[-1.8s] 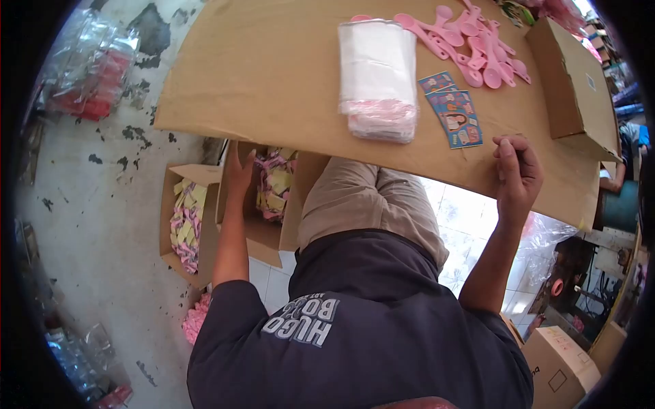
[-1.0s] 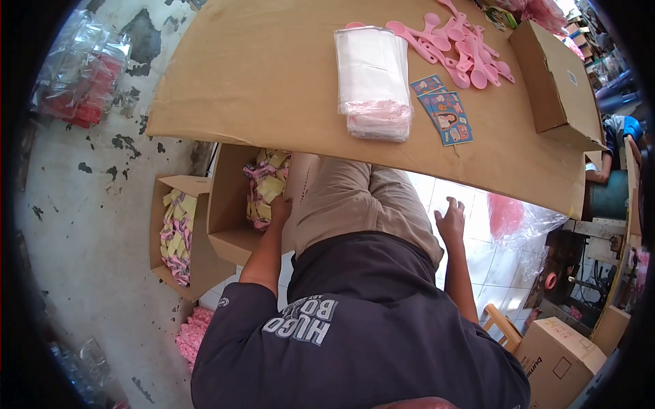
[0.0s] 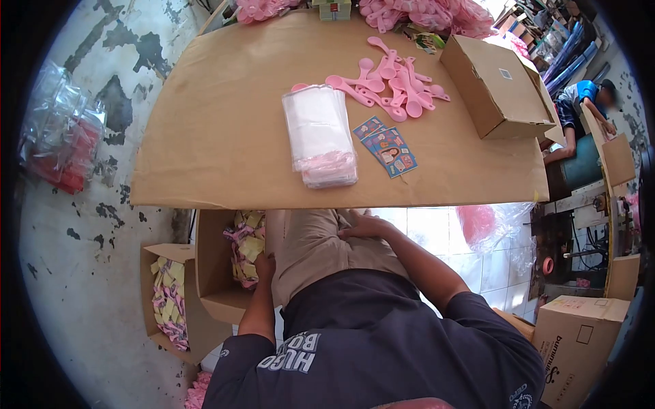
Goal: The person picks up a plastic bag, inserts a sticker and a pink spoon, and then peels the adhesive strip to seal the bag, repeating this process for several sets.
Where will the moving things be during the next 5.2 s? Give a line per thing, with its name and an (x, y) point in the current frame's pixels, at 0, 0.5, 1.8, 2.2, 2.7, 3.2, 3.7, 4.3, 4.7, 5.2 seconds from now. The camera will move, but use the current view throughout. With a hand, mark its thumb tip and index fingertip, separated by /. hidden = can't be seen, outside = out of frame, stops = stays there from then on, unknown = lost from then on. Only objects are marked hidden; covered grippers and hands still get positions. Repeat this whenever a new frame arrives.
open cardboard box of yellow and pink packets: (233, 258) (231, 260) (228, 280) (223, 288) (225, 286) (234, 260) (236, 255) (237, 260) stops
right hand: (338, 233)/(356, 206) (342, 219)/(352, 202) (358, 238)/(356, 238) (374, 232)/(373, 234) (362, 245)/(361, 246) (386, 232)/(383, 223) (415, 242)/(428, 221) (407, 237)/(418, 217) (406, 234)/(416, 213) (400, 234)/(411, 212)

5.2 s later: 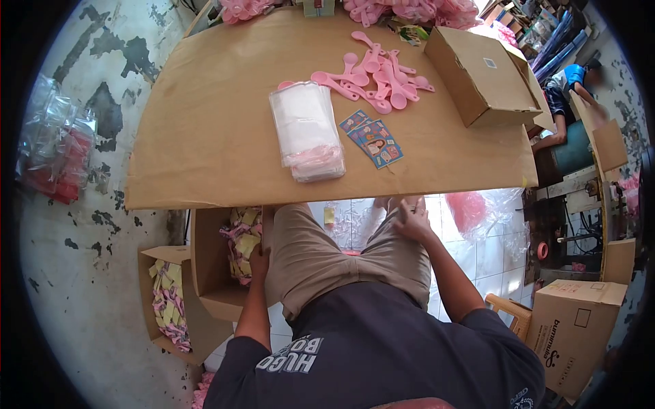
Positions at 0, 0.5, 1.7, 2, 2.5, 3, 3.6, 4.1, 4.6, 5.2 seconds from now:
pink plastic spoon: (288, 85) (288, 85) (288, 85) (306, 82) (361, 76) (367, 73) stops
clear self-seal plastic bag: hidden hidden hidden hidden hidden hidden (308, 125) (288, 105) (253, 113) (280, 118)
blue illustrated sticker card: (379, 144) (379, 144) (379, 144) (379, 144) (379, 144) (379, 144) (369, 138) (370, 137) (388, 125) (338, 147)
left hand: (269, 245)/(263, 238) (316, 210)/(301, 200) (311, 194)/(300, 185) (312, 194)/(302, 184) (313, 191)/(303, 181) (310, 210)/(302, 198) (264, 125)/(268, 135) (278, 120)/(278, 123) (257, 113)/(255, 109) (288, 118)/(286, 110)
right hand: (391, 223)/(401, 202) (388, 97)/(377, 83) (295, 73)/(292, 67) (293, 78)/(296, 72) (358, 53)/(361, 48) (376, 143)/(394, 128) (368, 137)/(386, 120) (378, 130)/(389, 129) (406, 113)/(401, 119) (358, 142)/(355, 141)

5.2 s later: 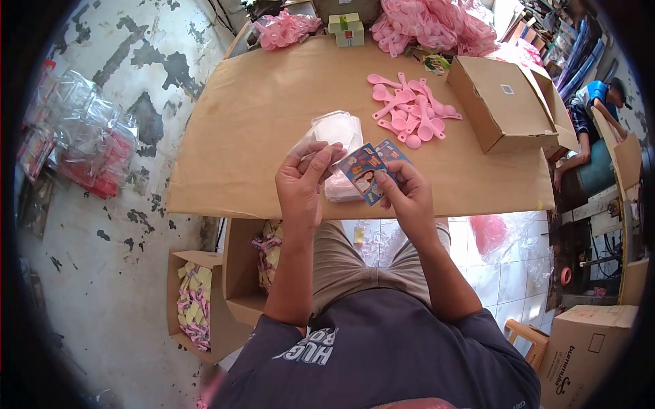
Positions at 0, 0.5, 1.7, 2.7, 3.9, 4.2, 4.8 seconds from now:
clear self-seal plastic bag: (317, 148) (348, 145) (364, 186) (326, 183) (359, 190) (366, 190) (356, 187)
blue illustrated sticker card: (365, 173) (379, 173) (365, 190) (322, 183) (353, 188) (366, 189) (355, 184)
pink plastic spoon: hidden hidden hidden hidden (359, 190) (362, 181) (352, 175)
left hand: (324, 148)/(322, 141) (358, 152)/(358, 143) (358, 165)/(346, 122) (307, 154)/(318, 140) (323, 162)/(342, 142) (353, 167)/(371, 150) (349, 159)/(367, 150)
right hand: (382, 170)/(380, 169) (396, 172)/(391, 170) (379, 194)/(388, 197) (425, 102)/(427, 94) (392, 213)/(398, 202) (385, 211)/(401, 197) (384, 227)/(379, 218)

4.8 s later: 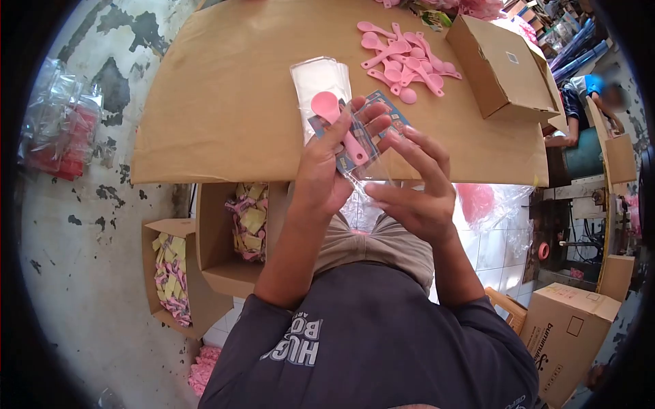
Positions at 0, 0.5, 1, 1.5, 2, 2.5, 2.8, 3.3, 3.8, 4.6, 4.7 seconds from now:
clear self-seal plastic bag: (346, 143) (376, 163) (389, 181) (376, 188) (384, 193) (372, 176) (375, 173) (392, 190) (387, 180) (237, 116) (236, 118)
blue illustrated sticker card: (344, 139) (377, 161) (389, 189) (376, 197) (384, 196) (372, 178) (375, 175) (392, 192) (387, 181) (239, 116) (237, 120)
pink plastic spoon: (341, 128) (375, 144) (395, 162) (381, 173) (394, 176) (373, 154) (376, 149) (382, 158) (388, 168) (229, 110) (234, 115)
left hand: (339, 109)/(360, 99) (356, 126)/(403, 120) (405, 171)/(407, 142) (383, 173)/(375, 129) (389, 183)/(385, 146) (370, 155)/(372, 140) (369, 153)/(373, 139) (370, 168)/(376, 160) (370, 187)/(369, 147) (242, 123)/(241, 114) (254, 115)/(271, 118)
right hand: (382, 194)/(377, 183) (398, 179)/(389, 166) (405, 177)/(420, 128) (397, 143)/(399, 126) (436, 128)/(441, 121) (431, 156)/(423, 152) (402, 153)/(394, 148) (429, 169)/(422, 169) (399, 178)/(421, 151) (337, 107)/(339, 99) (344, 97)/(344, 88)

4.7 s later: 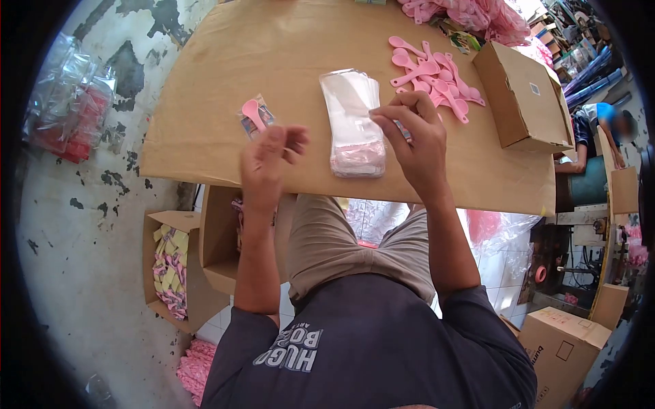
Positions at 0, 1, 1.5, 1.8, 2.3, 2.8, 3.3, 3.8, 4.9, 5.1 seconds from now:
clear self-seal plastic bag: (354, 119) (324, 141) (318, 135) (354, 143) (385, 154) (361, 172) (360, 160) (358, 154) (355, 157) (379, 165)
blue illustrated sticker card: (403, 130) (414, 130) (390, 164) (387, 178) (378, 157) (361, 167) (356, 154) (333, 141) (325, 142) (361, 153)
pink plastic spoon: hidden hidden hidden hidden hidden hidden hidden hidden (368, 170) (376, 157)
left hand: (285, 127)/(301, 130) (341, 136)/(343, 129) (354, 138)/(354, 130) (388, 154)/(390, 143) (420, 168)/(419, 148) (365, 146)/(355, 96) (369, 141)/(382, 112) (344, 119)/(360, 106) (310, 127)/(335, 106) (353, 135)/(384, 119)
right hand: (380, 119)/(380, 110) (427, 133)/(438, 133) (414, 167)/(406, 166) (413, 188)/(408, 181) (423, 173)/(424, 165) (390, 183)/(397, 182) (380, 178)/(403, 157) (413, 196)/(426, 188) (408, 195)/(406, 179) (406, 195)/(420, 180)

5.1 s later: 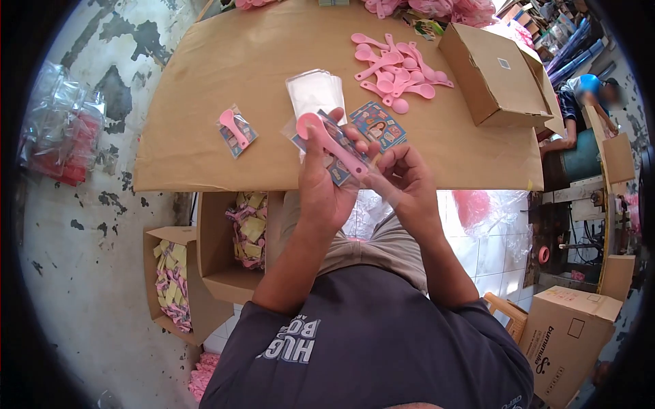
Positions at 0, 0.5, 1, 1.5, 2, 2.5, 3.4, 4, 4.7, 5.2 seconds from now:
clear self-seal plastic bag: (336, 151) (326, 155) (361, 160) (367, 167) (392, 184) (353, 178) (386, 186) (376, 175) (244, 123) (244, 122)
blue illustrated sticker card: (330, 146) (322, 150) (344, 156) (365, 178) (391, 193) (353, 181) (385, 189) (376, 177) (246, 125) (245, 123)
pink plastic spoon: (332, 144) (320, 143) (338, 153) (368, 153) (400, 175) (356, 156) (385, 161) (380, 159) (240, 116) (243, 118)
left hand: (305, 126)/(337, 109) (316, 121)/(352, 112) (301, 131)/(343, 121) (370, 157)/(365, 126) (391, 180)/(391, 131) (355, 161)/(358, 144) (355, 168)/(360, 161) (367, 177)/(368, 147) (240, 151)/(249, 126) (295, 140)/(300, 128)
right hand: (366, 177)/(380, 162) (398, 203)/(393, 185) (361, 175)/(354, 147) (400, 149)/(415, 119) (409, 138)/(413, 126) (486, 135)/(479, 137) (409, 162)/(401, 162) (393, 169)/(410, 143) (345, 134)/(351, 123) (339, 120)/(341, 115)

